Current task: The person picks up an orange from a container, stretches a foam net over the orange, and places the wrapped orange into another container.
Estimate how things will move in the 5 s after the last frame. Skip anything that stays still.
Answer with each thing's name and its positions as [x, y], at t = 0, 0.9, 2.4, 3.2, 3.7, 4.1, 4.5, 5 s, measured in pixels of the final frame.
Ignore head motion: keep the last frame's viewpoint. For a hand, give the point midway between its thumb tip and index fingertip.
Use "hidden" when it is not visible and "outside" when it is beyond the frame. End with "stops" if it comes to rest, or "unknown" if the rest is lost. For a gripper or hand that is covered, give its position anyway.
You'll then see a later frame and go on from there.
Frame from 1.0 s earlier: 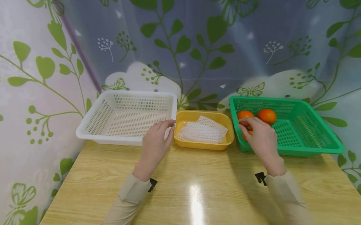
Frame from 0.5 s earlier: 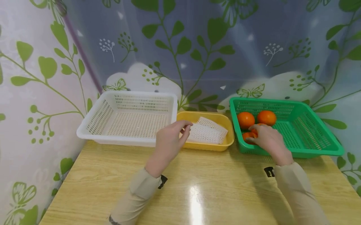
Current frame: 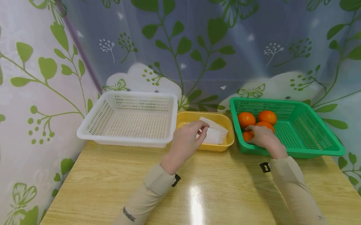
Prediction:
orange: [251, 136] [251, 120] [214, 139] [200, 157] [197, 163] [197, 166] stops
white foam net: [211, 136] [211, 136] [211, 136] [211, 136] [211, 136] [211, 136] [211, 136] [198, 134]
left hand: [207, 127] [232, 126] [215, 136] [200, 155] [198, 161] stops
right hand: [243, 134] [251, 116] [216, 135] [199, 153] [197, 159] [196, 161] [200, 151] [205, 126]

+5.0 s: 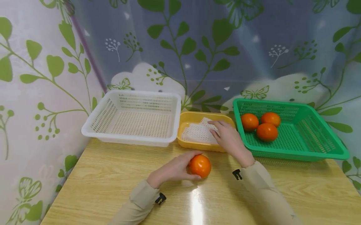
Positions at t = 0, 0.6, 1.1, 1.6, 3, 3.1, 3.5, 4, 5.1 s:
white foam net: [203, 133] [205, 126] [209, 123] [216, 121] [213, 138] [213, 141] [208, 144] [213, 150] [202, 167]
left hand: [201, 162] [201, 162] [199, 150] [199, 134] [199, 130] [201, 132] [203, 138] [202, 137] [193, 150]
right hand: [208, 126] [213, 122] [217, 121] [221, 127] [209, 136] [209, 136] [210, 138] [210, 142] [209, 154]

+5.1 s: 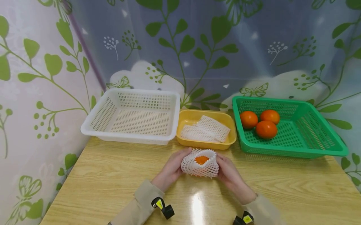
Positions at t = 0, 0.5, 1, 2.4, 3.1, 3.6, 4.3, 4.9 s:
orange: [200, 164] [200, 163] [200, 164] [202, 158] [200, 152] [201, 153] [198, 147] [203, 146]
white foam net: [200, 164] [200, 163] [200, 164] [200, 158] [200, 152] [201, 153] [198, 149] [204, 146]
left hand: [193, 148] [191, 148] [191, 149] [196, 141] [190, 134] [194, 137] [190, 133] [193, 134]
right hand: [208, 152] [208, 149] [207, 151] [205, 146] [208, 142] [214, 141] [209, 143] [206, 144]

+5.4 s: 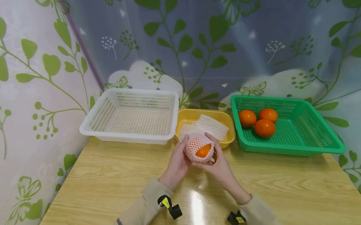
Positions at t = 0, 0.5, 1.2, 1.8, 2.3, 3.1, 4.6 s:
orange: [200, 149] [202, 147] [198, 144] [201, 141] [182, 121] [160, 126] [159, 127]
white foam net: [199, 148] [202, 147] [199, 145] [201, 142] [182, 125] [160, 126] [159, 127]
left hand: [189, 133] [191, 136] [201, 135] [202, 137] [182, 117] [162, 119] [171, 108]
right hand: [198, 146] [201, 144] [201, 144] [202, 145] [201, 141] [248, 117] [256, 129]

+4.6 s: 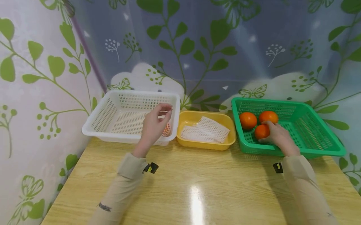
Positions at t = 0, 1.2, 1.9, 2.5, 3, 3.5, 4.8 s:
orange: [263, 133] [221, 134] [207, 145] [201, 160] [199, 164] [199, 167] [200, 168]
white foam net: [213, 129] [213, 129] [213, 129] [213, 129] [213, 129] [213, 129] [206, 126]
left hand: [172, 110] [209, 127] [205, 142] [201, 158] [201, 161] stops
right hand: [257, 131] [218, 131] [209, 142] [202, 156] [200, 160] [204, 149] [204, 130]

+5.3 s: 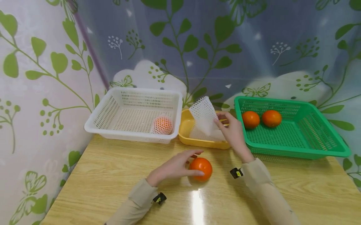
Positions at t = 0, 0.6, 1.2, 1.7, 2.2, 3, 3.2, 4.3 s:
white foam net: [205, 116] [210, 118] [200, 135] [198, 139] [201, 145] [203, 150] [207, 150] [201, 168]
left hand: [202, 159] [200, 135] [200, 136] [198, 135] [199, 135] [202, 143] [201, 142] [193, 154]
right hand: [213, 117] [213, 119] [204, 130] [205, 131] [206, 136] [206, 141] [207, 146] [208, 155]

